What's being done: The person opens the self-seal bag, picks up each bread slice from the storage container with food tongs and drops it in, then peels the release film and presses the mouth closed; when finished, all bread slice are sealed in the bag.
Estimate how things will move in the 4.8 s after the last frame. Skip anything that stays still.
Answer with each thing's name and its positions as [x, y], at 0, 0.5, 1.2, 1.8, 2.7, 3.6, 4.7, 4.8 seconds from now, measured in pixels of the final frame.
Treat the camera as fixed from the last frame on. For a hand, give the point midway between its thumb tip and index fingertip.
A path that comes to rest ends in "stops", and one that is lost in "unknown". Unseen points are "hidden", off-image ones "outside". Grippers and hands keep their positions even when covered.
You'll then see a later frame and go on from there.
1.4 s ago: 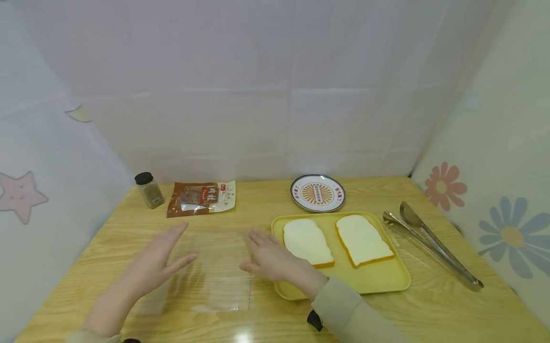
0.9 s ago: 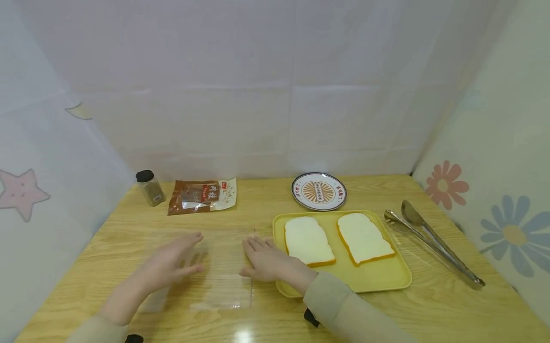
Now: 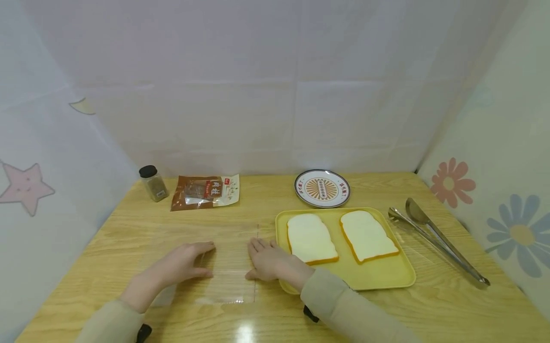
clear plastic self-seal bag: [207, 264] [208, 262] [205, 262] [206, 261] [206, 260] [205, 258] [203, 253] [203, 253]
left hand: [207, 259] [207, 259] [205, 259] [197, 261] [205, 259] [198, 249] [195, 237] [195, 241]

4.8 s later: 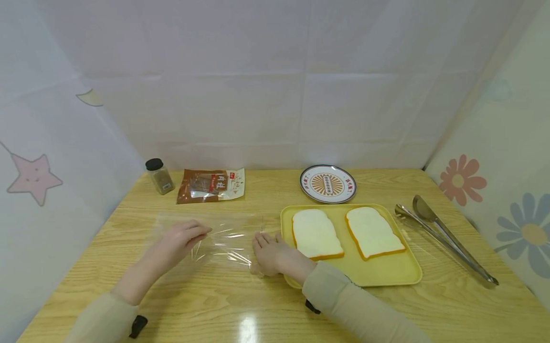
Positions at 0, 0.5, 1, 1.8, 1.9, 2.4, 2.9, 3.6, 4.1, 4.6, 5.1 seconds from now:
left hand: [201, 235] [196, 241] [193, 241] stops
right hand: [244, 255] [242, 256] [241, 255] [240, 255] [240, 255] [240, 255] [241, 254] [265, 233] [332, 216] [410, 229] [444, 240]

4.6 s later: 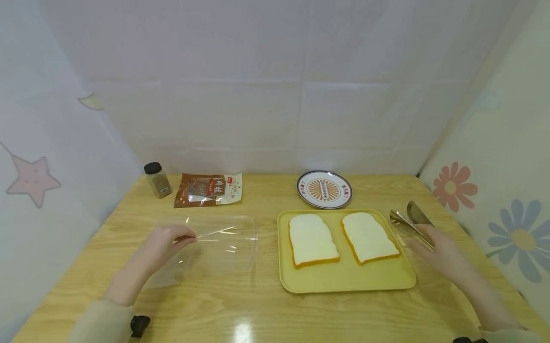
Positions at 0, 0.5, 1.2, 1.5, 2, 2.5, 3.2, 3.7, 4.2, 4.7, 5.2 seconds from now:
metal food tongs: [438, 244] [438, 244] [437, 244] [438, 245] [446, 241] [442, 256] [434, 286] [433, 297] [424, 289] [415, 282] [406, 274]
right hand: [404, 233] [437, 244] [433, 256] [434, 253] [437, 249] [434, 264] [443, 307] [438, 313] [425, 307] [411, 294] [401, 284]

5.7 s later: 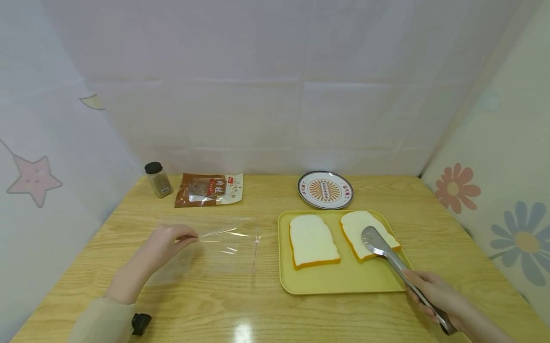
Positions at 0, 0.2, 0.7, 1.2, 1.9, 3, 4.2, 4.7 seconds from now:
metal food tongs: [405, 274] [406, 275] [409, 272] [410, 268] [365, 261] [317, 252] [285, 253] [267, 250]
white bread slice: [369, 235] [369, 236] [370, 235] [361, 231] [310, 241] [265, 249] [234, 254] [218, 251]
right hand: [396, 282] [397, 282] [400, 279] [403, 275] [364, 269] [316, 259] [284, 259] [267, 256]

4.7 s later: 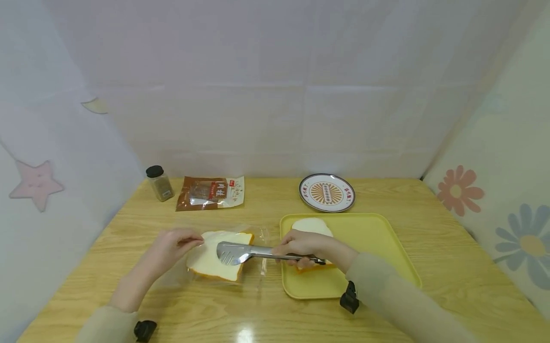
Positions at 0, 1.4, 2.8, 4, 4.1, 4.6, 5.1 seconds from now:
metal food tongs: [269, 253] [247, 246] [257, 243] [290, 240] [295, 240] [324, 253] [358, 263]
white bread slice: [220, 254] [203, 249] stops
right hand: [269, 259] [246, 249] [260, 247] [288, 246] [293, 247] [324, 262] [359, 273]

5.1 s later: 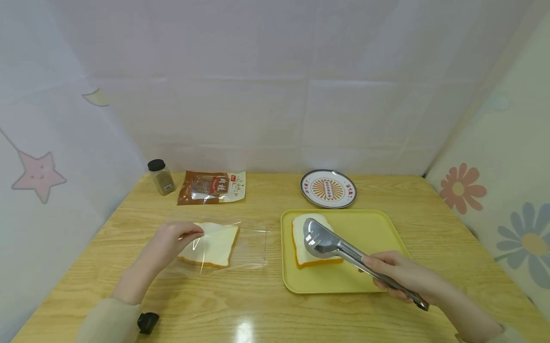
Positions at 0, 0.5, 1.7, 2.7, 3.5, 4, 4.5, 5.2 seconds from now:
metal food tongs: [359, 260] [385, 273] [395, 300] [377, 293] [357, 276] [347, 269] [344, 266] [350, 267]
right hand: [360, 270] [389, 286] [401, 318] [371, 303] [350, 283] [339, 275] [337, 273] [343, 274]

